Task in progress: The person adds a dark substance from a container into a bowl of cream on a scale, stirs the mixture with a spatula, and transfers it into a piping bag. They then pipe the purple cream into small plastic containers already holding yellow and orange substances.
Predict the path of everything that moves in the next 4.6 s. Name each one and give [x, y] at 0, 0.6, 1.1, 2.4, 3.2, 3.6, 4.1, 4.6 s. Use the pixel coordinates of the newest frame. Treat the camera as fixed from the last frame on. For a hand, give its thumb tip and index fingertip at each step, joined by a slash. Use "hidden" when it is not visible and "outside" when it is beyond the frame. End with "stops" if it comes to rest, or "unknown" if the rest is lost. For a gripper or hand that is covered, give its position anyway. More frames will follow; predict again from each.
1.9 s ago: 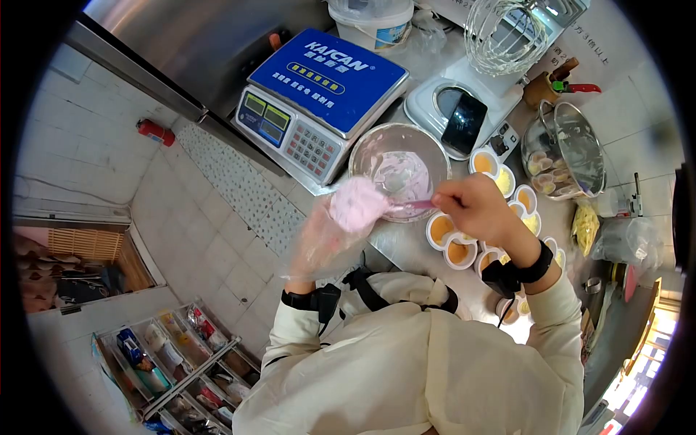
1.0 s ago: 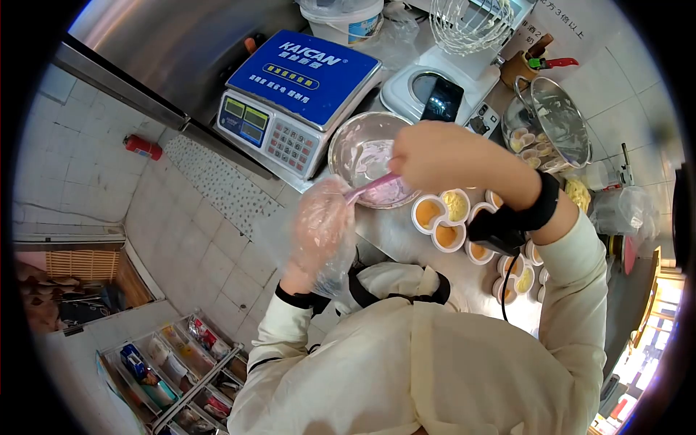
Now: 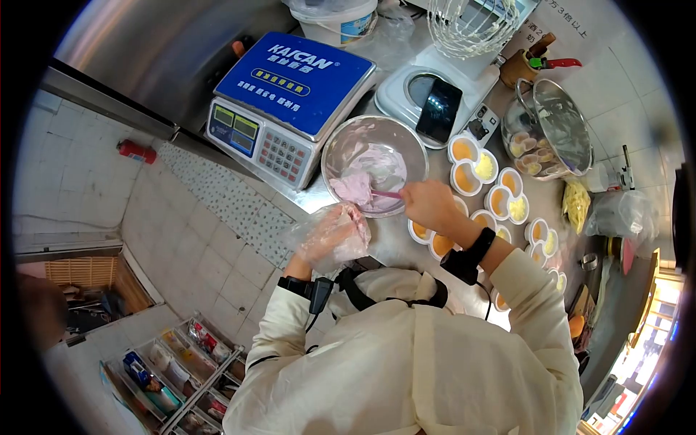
pink spatula: [385, 195] [397, 188] [361, 197] [377, 184] [371, 185] [423, 168] [383, 202] [370, 211]
clear piping bag of purple cream: [335, 234] [316, 237] [309, 229] [295, 243] [320, 215] [327, 229] [341, 231] [321, 237]
left hand: [354, 226]/[355, 215] [305, 231]/[315, 207] [336, 218]/[295, 183] [291, 231]/[279, 206] [319, 197]/[326, 185] [338, 210]/[345, 208] [350, 213]/[353, 211] [314, 202]/[334, 199]
right hand: [405, 190]/[410, 196] [431, 186]/[436, 191] [394, 187]/[396, 174] [439, 170]/[454, 172] [401, 186]/[402, 194] [450, 174]/[454, 175] [407, 210]/[408, 214] [429, 215]/[408, 202]

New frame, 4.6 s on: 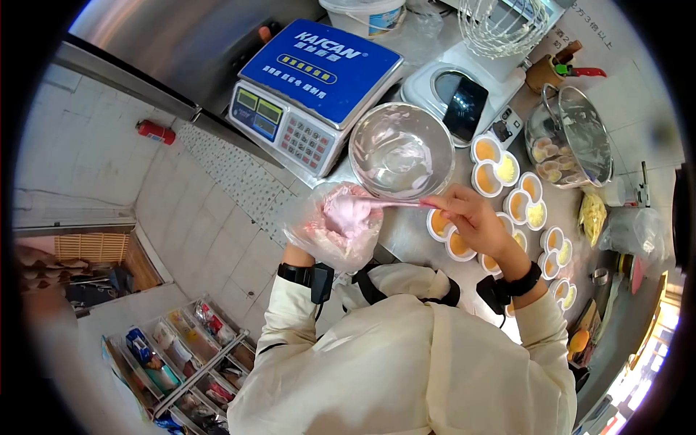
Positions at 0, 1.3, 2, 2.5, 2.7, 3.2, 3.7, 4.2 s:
pink spatula: [391, 202] [400, 182] [440, 165] [403, 189] [417, 179] [415, 209] [410, 125] [379, 122]
clear piping bag of purple cream: [339, 225] [341, 204] [369, 224] [375, 223] [357, 224] [339, 219] hidden hidden
left hand: [335, 189]/[356, 188] [322, 175]/[345, 170] [376, 220]/[389, 211] [381, 212]/[396, 204] [357, 204]/[372, 197] [334, 194]/[352, 184] unknown
right hand: [450, 212]/[430, 196] [425, 195]/[424, 197] [463, 173]/[463, 171] [435, 197]/[439, 201] [454, 198]/[453, 207] [479, 220]/[456, 200] [447, 123]/[433, 118] [403, 113]/[401, 110]

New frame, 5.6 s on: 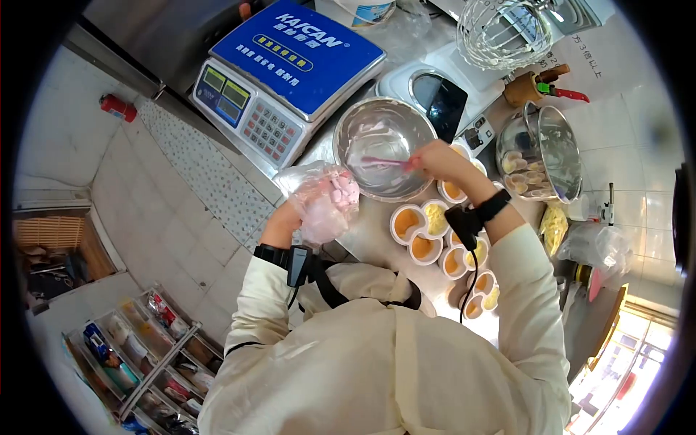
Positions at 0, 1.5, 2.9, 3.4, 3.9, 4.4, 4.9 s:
pink spatula: [386, 162] [424, 150] [393, 133] [387, 193] [405, 163] [411, 174] [411, 174]
clear piping bag of purple cream: [323, 200] hidden [312, 191] [302, 197] [295, 217] [350, 270] [479, 278]
right hand: [419, 166]/[416, 168] [446, 151]/[449, 146] [418, 158]/[410, 168] [446, 220]/[436, 203] [443, 192]/[437, 176] [410, 239]/[374, 224] [436, 315]/[490, 230]

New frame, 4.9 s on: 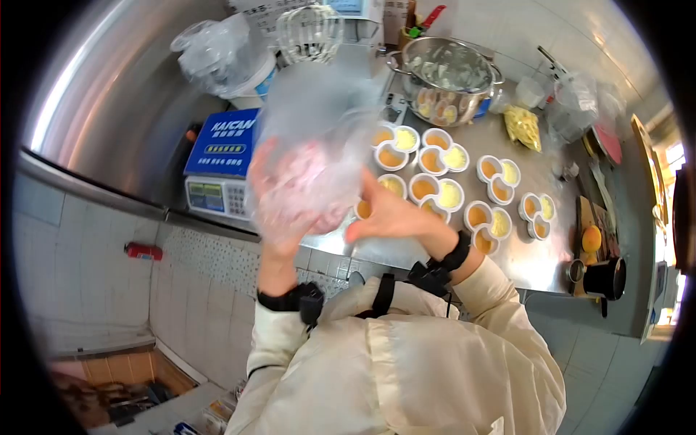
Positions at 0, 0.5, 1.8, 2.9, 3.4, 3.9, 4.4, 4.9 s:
clear piping bag of purple cream: [307, 179] [396, 173] [381, 193] [372, 188] [474, 196] [464, 211] [457, 209] [478, 212]
left hand: [282, 197]/[280, 144] [425, 208]/[379, 127] [312, 261]/[315, 254] [282, 268]/[288, 265] [280, 263]/[286, 260] [284, 252]/[291, 250] [283, 260]/[289, 258] [282, 254]/[288, 251]
right hand: [343, 235]/[339, 154] [358, 194]/[360, 136] [377, 163]/[372, 181] [366, 155]/[369, 177] [511, 166]/[486, 178] [486, 189]/[467, 200] [472, 182]/[461, 200] [506, 191]/[485, 200]

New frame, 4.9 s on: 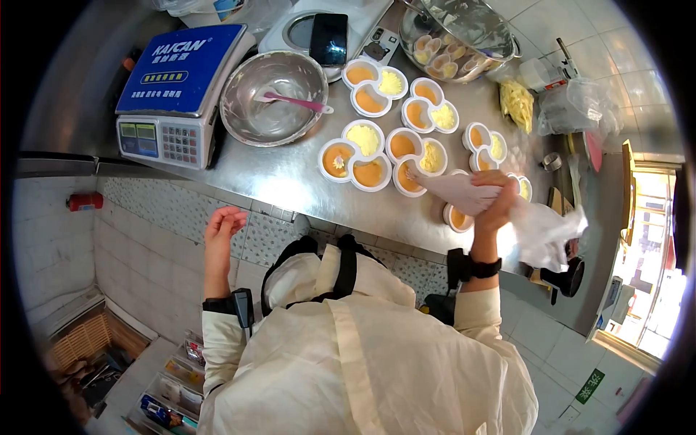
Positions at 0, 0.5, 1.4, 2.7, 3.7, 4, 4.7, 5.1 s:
clear piping bag of purple cream: [476, 196] [551, 237] [537, 159] [512, 117] [487, 93] [545, 131] [524, 137] [543, 149]
left hand: [226, 213]/[233, 208] [313, 146]/[320, 139] [301, 158]/[307, 147] [309, 161]/[311, 150] [303, 162]/[300, 147] [306, 162]/[304, 147] [308, 163]/[309, 152] [329, 133]/[327, 121]
right hand: [514, 182]/[487, 184] [581, 245]/[585, 227] [571, 159]/[547, 150] [544, 107]/[519, 106] [501, 72]/[481, 81] [575, 128]/[553, 124] [532, 122]/[522, 127] [570, 139]/[549, 139]

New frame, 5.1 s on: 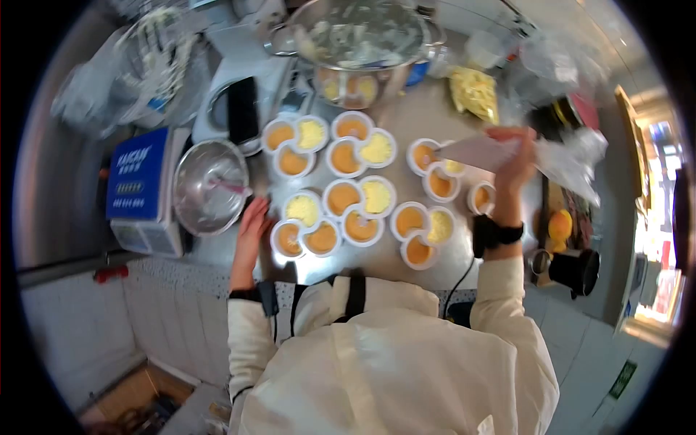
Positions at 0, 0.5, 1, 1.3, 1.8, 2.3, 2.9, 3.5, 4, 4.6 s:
clear piping bag of purple cream: [495, 154] [528, 204] [534, 217] [537, 233] [580, 233] [548, 210] [311, 389] [294, 388] [290, 383] [298, 390]
white three-compartment dessert container: [295, 144] [295, 144] [303, 142] [313, 140] [282, 188] [260, 226] [195, 254] [190, 251] [193, 249] [195, 246]
left hand: [259, 210]/[260, 195] [277, 169]/[283, 159] [276, 144]/[272, 143] [282, 128]/[283, 136] [230, 209]/[240, 193] [243, 292]/[237, 237] [246, 331]/[174, 274] [249, 322]/[172, 272] [247, 321]/[175, 269] [246, 326]/[182, 267]
right hand: [530, 128]/[502, 137] [568, 200]/[551, 198] [574, 216]/[557, 214] [576, 233]/[559, 230] [600, 237]/[600, 207] [600, 209]/[593, 219] [481, 415]/[371, 427] [466, 427]/[350, 420] [460, 426]/[348, 418] [478, 425]/[363, 433]

